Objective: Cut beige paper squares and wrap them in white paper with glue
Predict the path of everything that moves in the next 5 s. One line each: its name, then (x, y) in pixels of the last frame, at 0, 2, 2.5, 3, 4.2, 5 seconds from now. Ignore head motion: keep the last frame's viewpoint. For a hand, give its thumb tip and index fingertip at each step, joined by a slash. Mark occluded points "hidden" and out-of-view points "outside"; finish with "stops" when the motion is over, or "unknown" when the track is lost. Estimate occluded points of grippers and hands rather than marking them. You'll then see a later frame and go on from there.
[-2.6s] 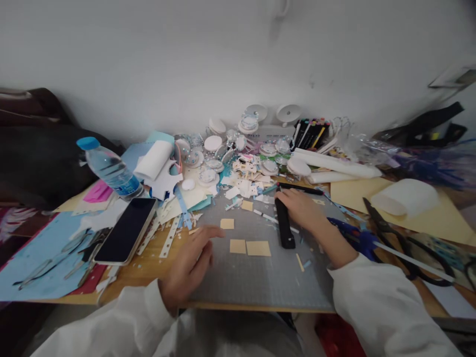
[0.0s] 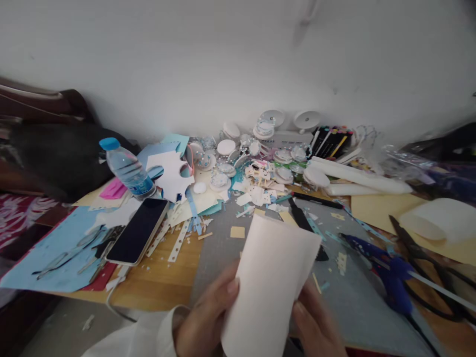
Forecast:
curled white paper stack: (268, 290) (184, 253) (174, 155) (170, 162) stops
left hand: (235, 275)/(258, 264) (197, 245)/(198, 230) (190, 162)/(175, 157) (244, 245)/(244, 237) (252, 256)/(246, 258) (235, 250)/(239, 253)

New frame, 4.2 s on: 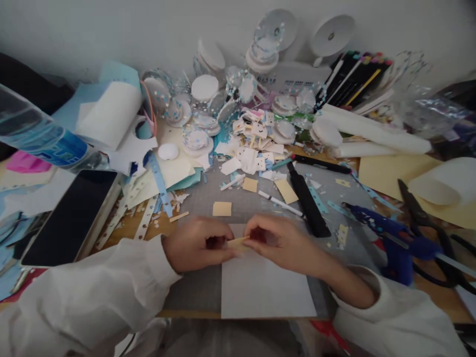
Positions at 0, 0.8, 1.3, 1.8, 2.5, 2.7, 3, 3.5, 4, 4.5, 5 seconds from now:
left hand: (238, 247)/(229, 249) (215, 239)/(221, 240) (222, 247)/(231, 235) (238, 239)/(225, 245) (237, 236)/(224, 245) (236, 236)/(225, 245) (237, 237)/(238, 235) (246, 243)/(251, 226) (245, 244)/(251, 224) (245, 245)/(250, 225) (244, 245)/(251, 230)
right hand: (247, 242)/(249, 242) (245, 235)/(244, 238) (249, 226)/(247, 229) (258, 224)/(257, 224) (258, 225)/(259, 227) (258, 225)/(258, 228) (258, 225)/(259, 227) (257, 225)/(256, 227) (256, 228)/(259, 232) (262, 230)/(261, 230) (260, 232)/(263, 236)

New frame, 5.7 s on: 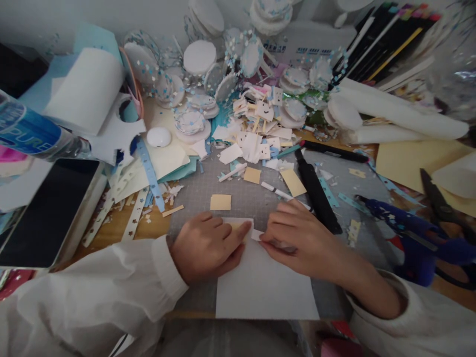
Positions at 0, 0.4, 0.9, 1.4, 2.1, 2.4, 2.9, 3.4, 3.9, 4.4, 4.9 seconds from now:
white paper sheet: (263, 274) (262, 275) (258, 277) (258, 278) (255, 279) (268, 288) (264, 278) (221, 274) (208, 283) (208, 278) (218, 282)
beige paper square: (237, 229) (237, 229) (237, 229) (237, 229) (237, 229) (237, 229) (237, 229) (245, 234) (261, 220) (269, 225) hidden
left hand: (243, 241)/(251, 225) (243, 242)/(251, 225) (243, 242)/(250, 225) (243, 243)/(249, 225) (243, 243)/(249, 225) (250, 284)/(264, 260) (285, 328)/(290, 301) (234, 316)/(230, 311) (236, 276)/(217, 280) (224, 232)/(216, 224) (235, 231)/(237, 220)
right hand: (264, 240)/(270, 246) (265, 250)/(272, 256) (267, 265)/(275, 273) (270, 277)/(276, 283) (275, 289)/(278, 292) (283, 288)/(284, 291) (277, 258)/(260, 256) (268, 251)/(245, 255) (264, 229)/(262, 226) (260, 224)/(249, 218) (244, 226)/(242, 229)

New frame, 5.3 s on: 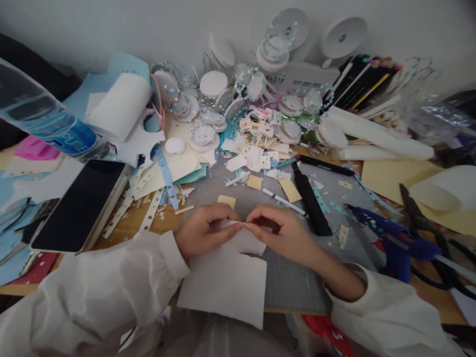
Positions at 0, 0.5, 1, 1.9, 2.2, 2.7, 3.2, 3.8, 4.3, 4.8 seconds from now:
white paper sheet: (227, 273) (226, 275) (224, 282) (224, 281) (225, 283) (228, 276) (229, 278) (228, 280) (232, 276) (231, 277)
left hand: (241, 225)/(242, 230) (242, 225)/(243, 229) (240, 227)/(241, 232) (238, 227)/(239, 232) (238, 227)/(239, 234) (241, 225)/(240, 232) (241, 233)/(241, 238) stops
right hand: (248, 226)/(247, 230) (249, 226)/(248, 231) (247, 229)/(248, 232) (246, 229)/(244, 232) (245, 229)/(245, 234) (248, 234)/(246, 238) (245, 238)/(246, 236) (247, 239)/(246, 247) (247, 236)/(249, 241) (247, 237)/(247, 238)

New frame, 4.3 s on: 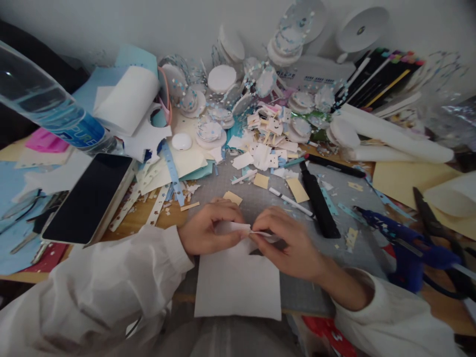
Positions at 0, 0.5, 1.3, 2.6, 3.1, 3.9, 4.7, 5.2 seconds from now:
white paper sheet: (238, 274) (237, 275) (239, 274) (238, 278) (239, 276) (241, 276) (230, 268) (225, 267)
left hand: (249, 233)/(247, 236) (249, 233)/(247, 237) (249, 235)/(247, 239) (248, 242)/(245, 246) (247, 244)/(244, 245) (246, 248)/(243, 248) (234, 215)/(240, 229) (244, 235)/(238, 227)
right hand: (253, 235)/(256, 239) (254, 236)/(254, 236) (257, 240)/(254, 244) (250, 244)/(252, 245) (254, 243)/(254, 248) (250, 245)/(254, 245) (250, 243)/(255, 246) (251, 235)/(254, 236)

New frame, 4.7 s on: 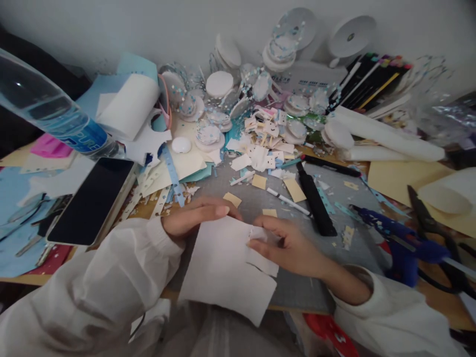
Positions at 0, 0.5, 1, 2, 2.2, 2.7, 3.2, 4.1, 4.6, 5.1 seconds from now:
left hand: (232, 214)/(239, 228) (243, 233)/(237, 227) (244, 235)/(243, 221) (247, 232)/(241, 219) (247, 230)/(240, 217) (245, 227)/(242, 214) (244, 233)/(242, 216) (245, 232)/(243, 218) (246, 230)/(240, 216) (245, 231)/(240, 212)
right hand: (248, 241)/(253, 244) (250, 233)/(252, 235) (251, 235)/(252, 234) (252, 234)/(253, 236) (253, 233)/(252, 237) (253, 232)/(251, 234) (249, 237)/(253, 228) (251, 234)/(252, 237) (252, 233)/(253, 238) (254, 230)/(253, 233)

